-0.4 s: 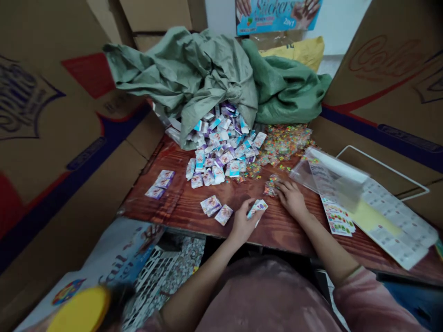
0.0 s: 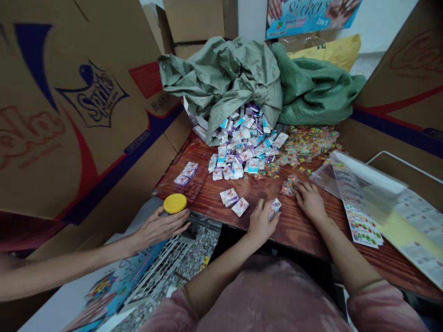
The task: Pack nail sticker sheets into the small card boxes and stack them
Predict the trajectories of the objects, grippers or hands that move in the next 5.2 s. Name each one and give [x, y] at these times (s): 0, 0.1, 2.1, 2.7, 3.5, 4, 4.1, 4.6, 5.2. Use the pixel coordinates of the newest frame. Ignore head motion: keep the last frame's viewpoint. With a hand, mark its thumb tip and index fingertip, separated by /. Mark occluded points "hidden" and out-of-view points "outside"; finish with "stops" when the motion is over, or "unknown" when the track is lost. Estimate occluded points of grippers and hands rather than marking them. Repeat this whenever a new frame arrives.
small blue and white card box: [275, 207] [275, 210] [286, 195] stops
clear jar with dark contents: [176, 215] [176, 215] [231, 194] [291, 215] [283, 198] [283, 197] [284, 198] stops
yellow jar lid: [175, 203] [175, 203] [236, 185] [311, 206] [314, 204] [325, 200] stops
left hand: [278, 214]/[276, 201] [279, 214]/[277, 201] [242, 193]/[226, 179] [297, 232]/[300, 205] [286, 210]/[287, 183] [286, 205]/[287, 182] [287, 204]/[287, 181] [280, 203]/[291, 185] [279, 202]/[291, 185]
right hand: [293, 190]/[290, 184] [293, 191]/[290, 184] [274, 195]/[277, 172] [298, 204]/[294, 197] [308, 199]/[308, 199] [309, 198]/[306, 194] [301, 201]/[295, 198] [292, 199]/[291, 201] [291, 199]/[290, 201]

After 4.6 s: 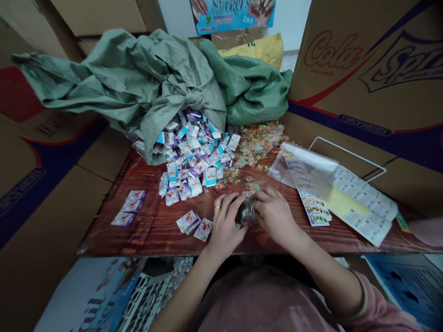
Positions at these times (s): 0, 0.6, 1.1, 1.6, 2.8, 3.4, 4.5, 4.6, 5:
clear jar with dark contents: [246, 212] [247, 211] [249, 211] [250, 209] [248, 211] [242, 206] [245, 161] [245, 158] [253, 124]
left hand: [242, 217]/[246, 197] [240, 216]/[247, 197] [243, 214]/[250, 195] [245, 214]/[250, 195] [251, 220]/[252, 197] [251, 216]/[241, 194] [258, 169]/[246, 161] [258, 164]/[247, 156] [262, 135]/[253, 124]
right hand: [253, 209]/[252, 212] [253, 208]/[252, 210] [256, 206]/[252, 211] [256, 205]/[252, 209] [248, 213]/[251, 219] [261, 193]/[259, 195] unknown

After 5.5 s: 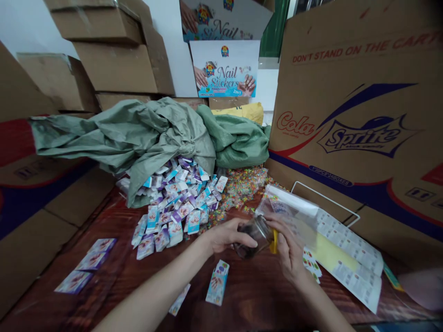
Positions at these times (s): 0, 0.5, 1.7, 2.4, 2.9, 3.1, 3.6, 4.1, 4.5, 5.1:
clear jar with dark contents: [253, 237] [247, 238] [245, 130] [248, 135] [249, 135] [248, 135] [257, 132] [255, 136] [259, 132] hidden
yellow jar lid: [274, 242] hidden [246, 123] [249, 128] [251, 129] [250, 128] [259, 126] [257, 129] [262, 126] hidden
left hand: [257, 245]/[262, 236] [255, 233]/[257, 233] [253, 135]/[244, 127] [253, 140]/[244, 133] [253, 140]/[243, 130] [253, 141]/[245, 133] [260, 138]/[253, 130] [257, 138]/[252, 135] [259, 138]/[253, 137] [248, 252]/[245, 231]
right hand: [277, 233]/[267, 223] [262, 221]/[253, 217] [237, 254]/[230, 243] [234, 254]/[231, 246] [240, 252]/[231, 244] [239, 251]/[232, 243] [238, 253]/[232, 244] [239, 253]/[231, 244] [242, 250]/[233, 244] [241, 249]/[235, 246]

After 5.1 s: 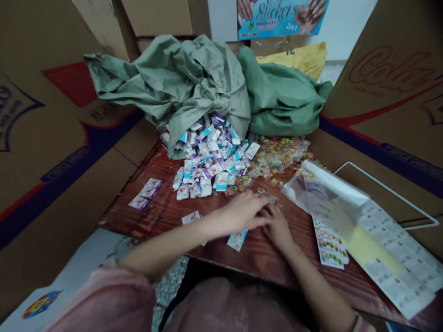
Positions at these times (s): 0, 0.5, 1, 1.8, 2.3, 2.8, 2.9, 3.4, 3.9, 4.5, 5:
small blue and white card box: [237, 240] [243, 233] [242, 238] [240, 237] [238, 243] [237, 250] [239, 250] [238, 248] [238, 247] [245, 247] [249, 246]
left hand: [271, 221]/[272, 202] [240, 241]/[240, 229] [241, 246]/[241, 231] [242, 245]/[238, 225] [242, 250]/[237, 231] [241, 253]/[237, 234] [241, 253]/[238, 234] [240, 251]/[239, 236] [240, 251]/[239, 234] [245, 252]/[243, 233] [246, 255]/[246, 237]
right hand: [262, 216]/[256, 212] [245, 230]/[244, 224] [244, 237]/[246, 234] [259, 212]/[255, 212] [267, 221]/[265, 221] [260, 246]/[258, 238] [254, 256]/[254, 240] [241, 251]/[244, 239] [237, 253]/[243, 240] [246, 251]/[249, 234] [253, 247]/[252, 235]

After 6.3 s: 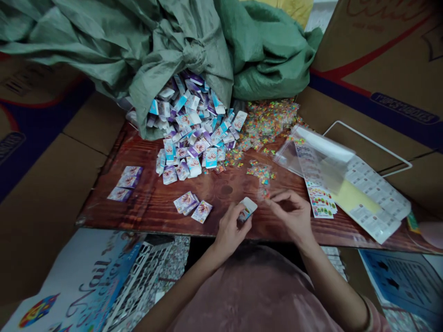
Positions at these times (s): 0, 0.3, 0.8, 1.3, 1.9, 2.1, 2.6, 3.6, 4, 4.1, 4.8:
small blue and white card box: [246, 208] [246, 209] [247, 210] [247, 211] [240, 213] [246, 209] [249, 213] [244, 222] [233, 219] [227, 217] [219, 213]
small blue and white card box: [211, 158] [211, 158] [211, 158] [211, 158] [211, 158] [211, 158] [211, 158] [211, 158] [211, 158] [211, 158] [234, 199]
tiny clear packet of colourful pieces: [264, 196] [250, 205] hidden hidden hidden hidden hidden hidden hidden hidden hidden
left hand: [248, 217]/[247, 208] [247, 218]/[249, 208] [248, 218]/[249, 206] [248, 218]/[249, 206] [248, 217]/[240, 197] [246, 212]/[239, 194] [248, 214]/[245, 204] [240, 211]/[241, 204] [228, 209]/[234, 207] [225, 208]/[229, 206] [236, 210]/[228, 191]
right hand: [265, 201]/[267, 203] [251, 210]/[246, 208] [252, 210]/[247, 209] [251, 205]/[248, 203] [247, 212]/[246, 218] [251, 204]/[250, 196] [257, 204]/[254, 206] [249, 215]/[248, 214] [232, 194]/[229, 190] [223, 180]/[218, 170] [238, 190]/[236, 195]

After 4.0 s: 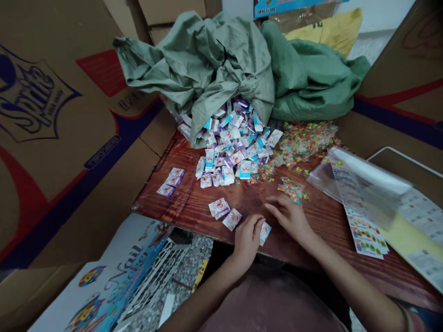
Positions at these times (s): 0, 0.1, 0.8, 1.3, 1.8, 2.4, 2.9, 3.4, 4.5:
small blue and white card box: [264, 232] [258, 229] [250, 224] [245, 220] stops
small blue and white card box: [245, 170] [245, 170] [268, 212] [272, 217] [273, 222] [271, 220] [283, 220] [299, 217] [294, 218]
clear plastic bag: [360, 187] [360, 187] [360, 187] [359, 182] [361, 177] [372, 176] stops
stack of nail sticker sheets: [361, 219] [361, 219] [361, 219] [361, 219] [361, 219] [364, 207] [368, 210] [369, 221] [375, 227]
left hand: [261, 221]/[265, 220] [256, 220]/[260, 218] [269, 224]/[262, 203] [289, 222]/[280, 217] [293, 227]/[286, 225] [293, 225]/[284, 223] [305, 226]/[296, 223] [308, 222]/[306, 212] [310, 219]/[303, 213]
right hand: [266, 207]/[263, 203] [257, 192]/[253, 182] [276, 204]/[271, 208] [355, 210]/[366, 200] [351, 199]/[359, 194] [351, 214]/[366, 213] [360, 224]/[360, 224] [328, 223]/[331, 213] [332, 196]/[337, 186]

